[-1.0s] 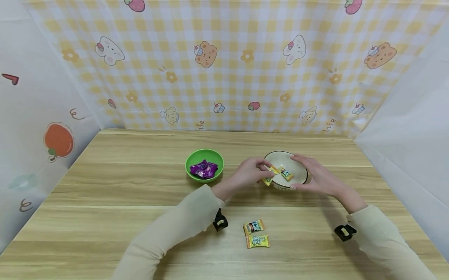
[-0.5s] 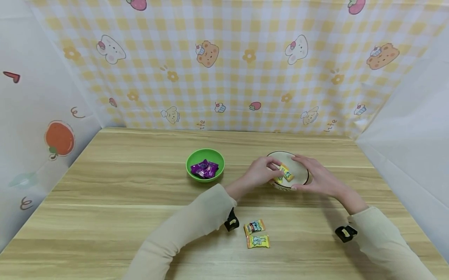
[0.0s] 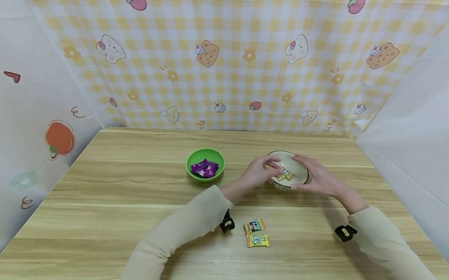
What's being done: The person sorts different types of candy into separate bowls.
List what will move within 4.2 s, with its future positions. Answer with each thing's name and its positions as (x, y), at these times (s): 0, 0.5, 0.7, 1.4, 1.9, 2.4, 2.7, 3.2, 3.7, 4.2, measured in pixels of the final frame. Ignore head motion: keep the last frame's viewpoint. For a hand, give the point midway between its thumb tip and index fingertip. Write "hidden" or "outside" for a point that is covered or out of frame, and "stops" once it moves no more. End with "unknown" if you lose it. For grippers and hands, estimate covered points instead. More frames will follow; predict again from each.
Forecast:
yellow-orange wrapped candy: (254, 226) (254, 226) (254, 226) (254, 226) (256, 227) (256, 230) (256, 232) (253, 221) (249, 193) (255, 179)
left hand: (281, 167) (264, 178) (258, 188) (252, 223) (255, 234) (255, 238) (255, 238) (253, 226) (252, 200) (257, 184)

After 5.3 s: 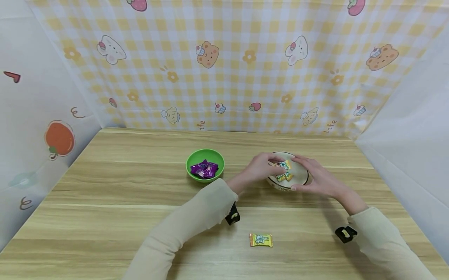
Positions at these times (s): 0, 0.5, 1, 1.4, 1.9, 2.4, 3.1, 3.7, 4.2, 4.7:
yellow-orange wrapped candy: (283, 166) (282, 180) stops
yellow wrapped candy: (261, 240) (261, 240) (261, 240) (261, 240) (261, 240) (261, 239) (265, 233) (262, 210) (269, 187) (278, 172)
left hand: (285, 167) (284, 167) (273, 192) (265, 217) (260, 234) (257, 242) (254, 233) (255, 211) (262, 187) (272, 173)

